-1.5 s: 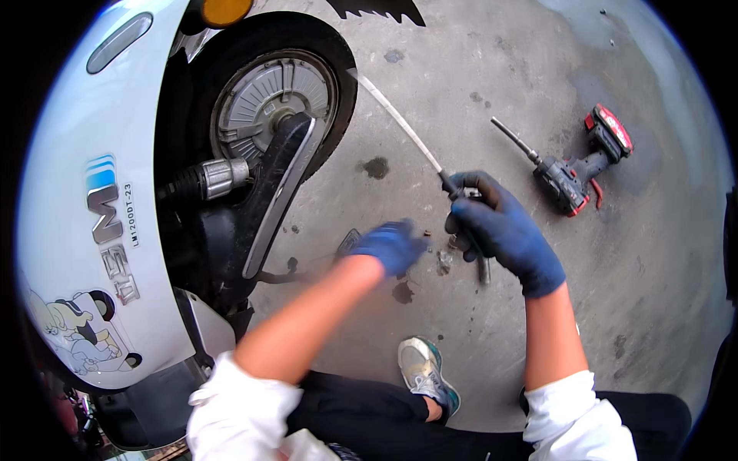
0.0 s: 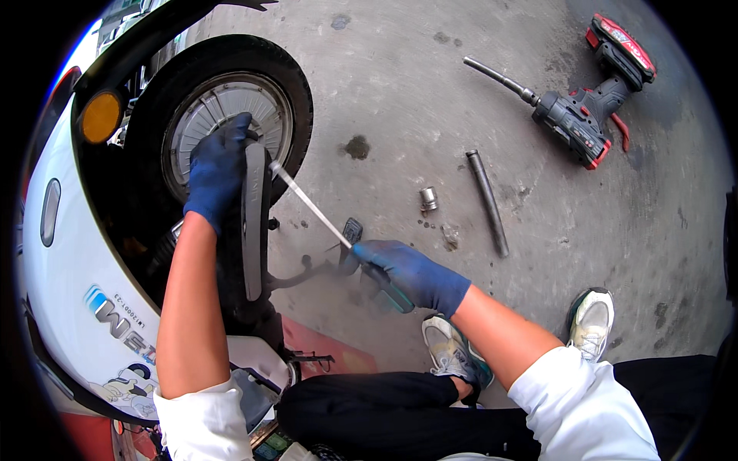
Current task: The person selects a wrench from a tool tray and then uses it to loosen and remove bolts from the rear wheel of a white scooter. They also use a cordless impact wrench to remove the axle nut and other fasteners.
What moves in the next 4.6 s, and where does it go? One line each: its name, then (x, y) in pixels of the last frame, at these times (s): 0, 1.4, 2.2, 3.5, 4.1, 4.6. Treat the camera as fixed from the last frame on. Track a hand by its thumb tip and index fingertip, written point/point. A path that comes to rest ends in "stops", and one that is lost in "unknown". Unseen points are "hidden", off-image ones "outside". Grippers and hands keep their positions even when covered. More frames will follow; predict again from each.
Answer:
long flathead screwdriver with black and green handle: (343, 240) (337, 217) (351, 240) (323, 295) (334, 293) (332, 306)
left hand: (246, 120)/(247, 136) (248, 122)/(249, 134) (248, 124)/(252, 129) (226, 284)/(256, 267) (222, 282)/(259, 264) (219, 287)/(256, 266)
right hand: (358, 247)/(352, 271) (359, 249)/(364, 238) (361, 245)/(364, 243) (344, 303)/(356, 310) (352, 299)/(363, 308) (364, 328)/(349, 316)

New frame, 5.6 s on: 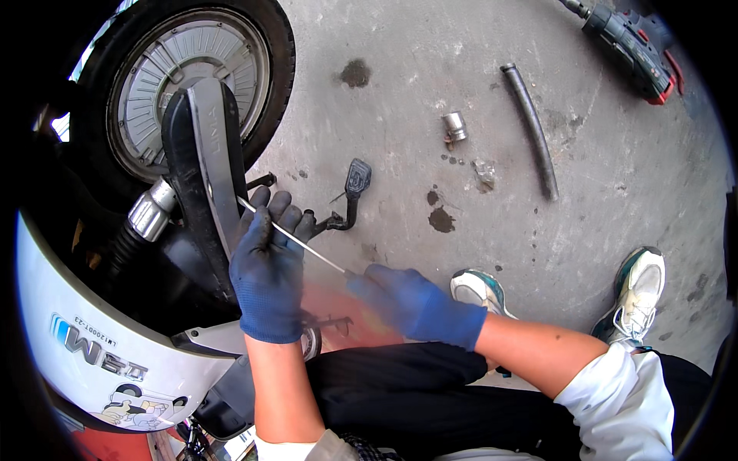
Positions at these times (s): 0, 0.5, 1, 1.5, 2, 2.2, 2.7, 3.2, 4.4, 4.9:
long flathead screwdriver with black and green handle: (327, 263) (327, 255) (332, 251) (343, 227) (350, 167) (334, 187) (321, 210) (334, 198) (319, 211) (328, 194)
left hand: (257, 214)/(265, 193) (255, 213)/(264, 192) (255, 212)/(264, 187) (260, 200)/(274, 178) (176, 91)/(171, 78) (188, 56)/(207, 87) (183, 63)/(199, 88) (184, 63)/(200, 82) (182, 73)/(197, 81) (187, 71)/(199, 75)
right hand: (367, 302)/(354, 281) (371, 300)/(359, 276) (385, 299)/(362, 272) (389, 255)/(397, 246) (411, 197)/(401, 191) (396, 222)/(385, 206) (375, 255)/(381, 232) (396, 240)/(397, 216) (361, 246)/(367, 236) (378, 247)/(391, 231)

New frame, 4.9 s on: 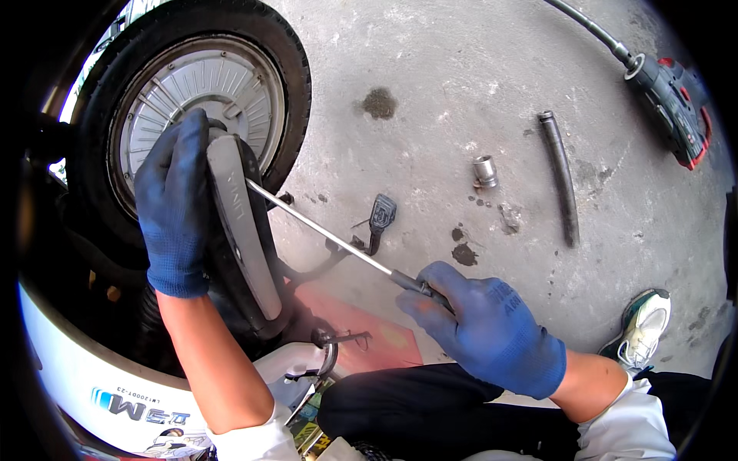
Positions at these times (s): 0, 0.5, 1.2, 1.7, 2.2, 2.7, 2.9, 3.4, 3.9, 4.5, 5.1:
long flathead screwdriver with black and green handle: (362, 257) (382, 185) (368, 256) (390, 149) (377, 211) (388, 279) (386, 312) (364, 321) (356, 338) stops
left hand: (192, 123)/(207, 119) (195, 125)/(209, 120) (190, 130)/(199, 118) (196, 125)/(212, 124) (204, 124)/(213, 122) (146, 176)/(140, 153) (250, 323)/(257, 307) (293, 313)/(310, 287) (291, 309)/(311, 295) (294, 308)/(306, 298) (290, 310)/(306, 302)
right hand: (413, 312)/(424, 293) (444, 205)/(449, 185) (419, 304)/(434, 291) (447, 161)/(455, 138) (422, 244)/(449, 250) (426, 313)/(442, 297) (421, 337)/(425, 319) (408, 340)/(406, 318) (411, 378)/(399, 342) (404, 372)/(397, 336) (397, 369)/(393, 335)

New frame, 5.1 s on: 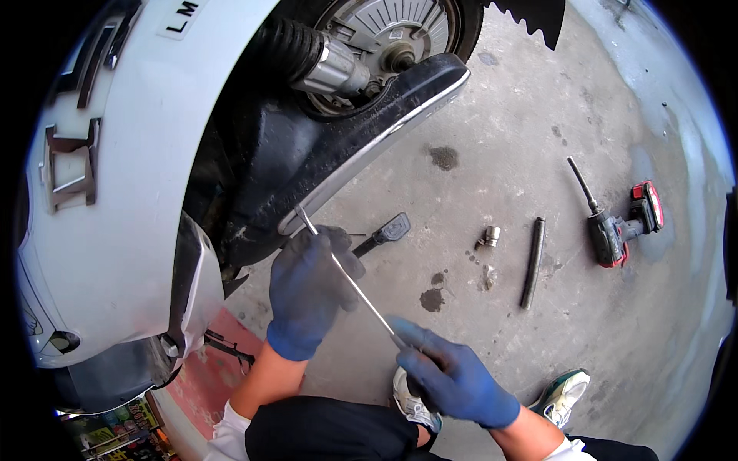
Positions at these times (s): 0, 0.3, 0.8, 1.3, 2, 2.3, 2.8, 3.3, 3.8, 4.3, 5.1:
long flathead screwdriver with black and green handle: (376, 313) (381, 311) (383, 310) (403, 310) (406, 315) (414, 298) (419, 272) (474, 203) (481, 233) (467, 262) (460, 260)
left hand: (319, 236)/(340, 240) (318, 232)/(340, 237) (316, 227)/(337, 232) (322, 227)/(345, 227) (313, 225)/(344, 223) (281, 237)/(326, 227) (286, 230)/(318, 221) (284, 227)/(314, 216) (274, 229)/(306, 218) (274, 231)/(303, 216) (470, 264)/(485, 274)
right hand: (404, 360)/(396, 326) (403, 360)/(398, 326) (475, 342)/(455, 319) (521, 339)/(513, 341) (456, 408)/(452, 367) (492, 383)/(465, 344) (536, 380)/(523, 277) (612, 216)/(582, 161) (547, 306)/(549, 263) (516, 340)/(522, 305) (526, 328)/(530, 284)

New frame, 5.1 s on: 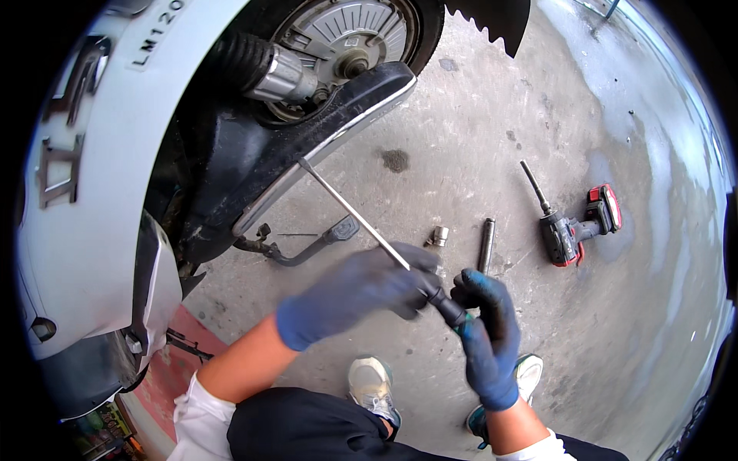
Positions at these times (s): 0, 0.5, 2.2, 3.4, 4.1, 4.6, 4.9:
long flathead screwdriver with black and green handle: (398, 258) (386, 262) (416, 221) (349, 304) (352, 213) (369, 108) (344, 147)
left hand: (405, 261)/(424, 271) (429, 253)/(437, 283) (237, 225)/(281, 217) (340, 246)/(356, 294) (237, 230)/(279, 222) (244, 223)/(276, 216) (250, 225)/(282, 218)
right hand: (466, 323)/(469, 281) (511, 299)/(506, 291) (525, 247)/(504, 198) (487, 335)/(475, 325) (547, 206)/(514, 91) outside outside

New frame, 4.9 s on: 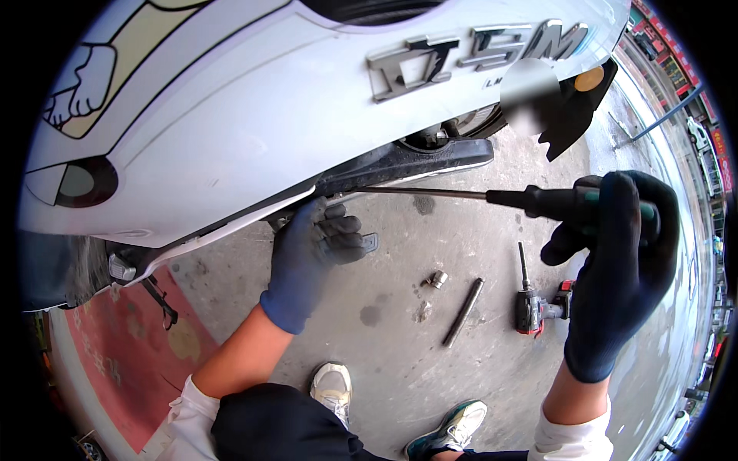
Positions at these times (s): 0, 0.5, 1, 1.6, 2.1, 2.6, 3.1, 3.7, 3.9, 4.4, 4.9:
long flathead screwdriver with black and green handle: (490, 197) (477, 171) (466, 153) (396, 170) (405, 161) (515, 268) (414, 299) (366, 304) (353, 303) (326, 298) (344, 296)
left hand: (309, 203)/(340, 211) (320, 205)/(345, 214) (318, 206)/(339, 213) (325, 206)/(343, 213) (324, 207)/(344, 217) (300, 191)/(332, 207) (296, 186)/(324, 202) (293, 186)/(326, 213) (298, 182)/(329, 204) (296, 181)/(325, 192) (297, 181)/(331, 189)
right hand: (616, 173)/(601, 170) (579, 132)/(582, 114) (553, 118)/(554, 105) (499, 75)/(506, 67) (518, 65)/(520, 64) (587, 292)/(577, 281) (437, 344)/(424, 309) (389, 354)/(378, 324) (375, 352)/(364, 326) (350, 337)/(342, 326) (369, 329)/(359, 326)

